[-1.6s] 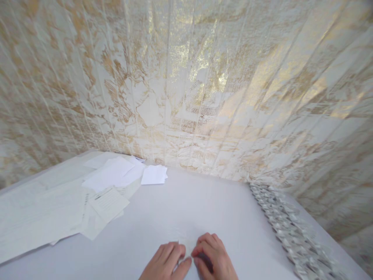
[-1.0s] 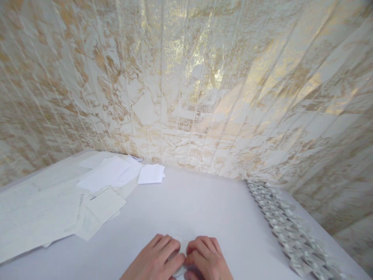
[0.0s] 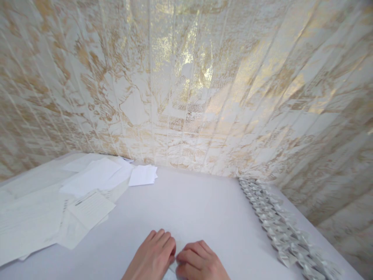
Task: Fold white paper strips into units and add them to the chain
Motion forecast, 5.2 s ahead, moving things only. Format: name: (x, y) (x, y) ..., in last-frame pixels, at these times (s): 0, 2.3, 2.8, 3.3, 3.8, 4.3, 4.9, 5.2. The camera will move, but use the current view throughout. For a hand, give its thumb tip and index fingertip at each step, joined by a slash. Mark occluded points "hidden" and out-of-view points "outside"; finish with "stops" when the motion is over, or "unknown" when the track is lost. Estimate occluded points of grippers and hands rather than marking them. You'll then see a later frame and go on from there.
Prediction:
small white folded paper piece: (175, 258) (179, 248) (177, 252) (176, 251) (176, 249) (173, 244) (177, 250) (171, 243)
left hand: (163, 250)/(172, 257) (174, 260)/(177, 257) (176, 267)/(175, 264) (168, 267)/(175, 254) (169, 254)/(170, 258) (166, 249)/(168, 248) (164, 251)/(176, 243) (167, 248)/(169, 245)
right hand: (177, 268)/(179, 275) (193, 252)/(180, 251) (181, 260)/(176, 251) (188, 263)/(176, 257) (185, 251)/(180, 254) (181, 250)/(180, 250) (194, 247)/(183, 238) (179, 250)/(180, 252)

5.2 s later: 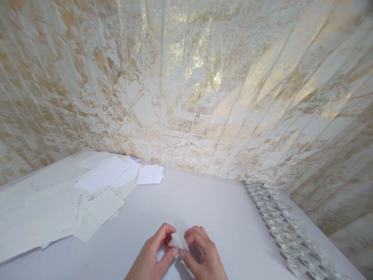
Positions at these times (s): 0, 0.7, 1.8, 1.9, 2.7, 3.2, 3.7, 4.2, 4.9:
small white folded paper piece: (178, 242) (180, 244) (176, 239) (176, 239) (178, 242) (183, 241) (178, 243) (181, 251) (183, 249)
left hand: (174, 247)/(175, 244) (172, 248)/(172, 253) (168, 238)/(171, 244) (168, 238)/(171, 244) (168, 237)/(170, 243) (173, 242)/(178, 247) (175, 240)/(175, 250) (179, 249)/(178, 258) unknown
right hand: (185, 250)/(186, 252) (190, 246)/(188, 251) (182, 244)/(173, 246) (180, 244)/(171, 248) (187, 248)/(180, 255) (205, 241)/(192, 253) (183, 246)/(180, 251) (189, 254)/(183, 259) (185, 253)/(177, 253)

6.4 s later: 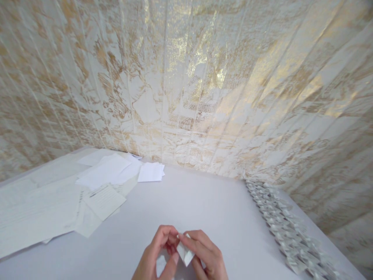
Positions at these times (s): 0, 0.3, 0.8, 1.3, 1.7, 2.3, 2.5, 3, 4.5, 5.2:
small white folded paper piece: (185, 252) (185, 248) (184, 251) (186, 251) (183, 247) (181, 245) (180, 244) (181, 242) (181, 254) (184, 246)
left hand: (181, 247)/(178, 239) (182, 244)/(177, 254) (183, 252)/(178, 267) (183, 252)/(178, 263) (180, 251)/(176, 260) (176, 244)/(174, 256) (175, 244)/(172, 257) (176, 245)/(172, 257) (181, 251)/(182, 246) (183, 245)/(176, 258)
right hand: (190, 249)/(178, 238) (191, 250)/(184, 233) (186, 249)/(185, 255) (191, 239)/(190, 255) (186, 248)/(179, 251) (194, 252)/(181, 254) (192, 252)/(180, 255) (187, 252)/(181, 254) (184, 249)/(183, 248) (189, 242)/(188, 255)

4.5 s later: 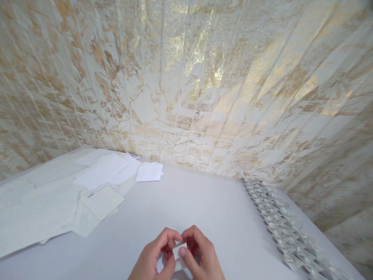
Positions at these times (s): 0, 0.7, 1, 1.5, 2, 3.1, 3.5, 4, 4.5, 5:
small white folded paper piece: (179, 253) (181, 244) (184, 242) (176, 245) (176, 248) (175, 247) (175, 251) (175, 250) (174, 250) (178, 246)
left hand: (178, 250)/(180, 245) (181, 243)/(173, 257) (179, 241)/(173, 257) (169, 238)/(170, 248) (170, 250)/(170, 253) (168, 238)/(169, 242) (167, 242)/(170, 245) (166, 242)/(171, 246) (168, 244)/(170, 247) (169, 244)/(178, 236)
right hand: (182, 248)/(181, 247) (187, 240)/(186, 254) (189, 233)/(188, 250) (188, 243)/(181, 248) (182, 250)/(177, 250) (185, 238)/(181, 244) (185, 242)/(182, 247) (179, 248)/(180, 242) (182, 248)/(180, 242) (193, 250)/(182, 238)

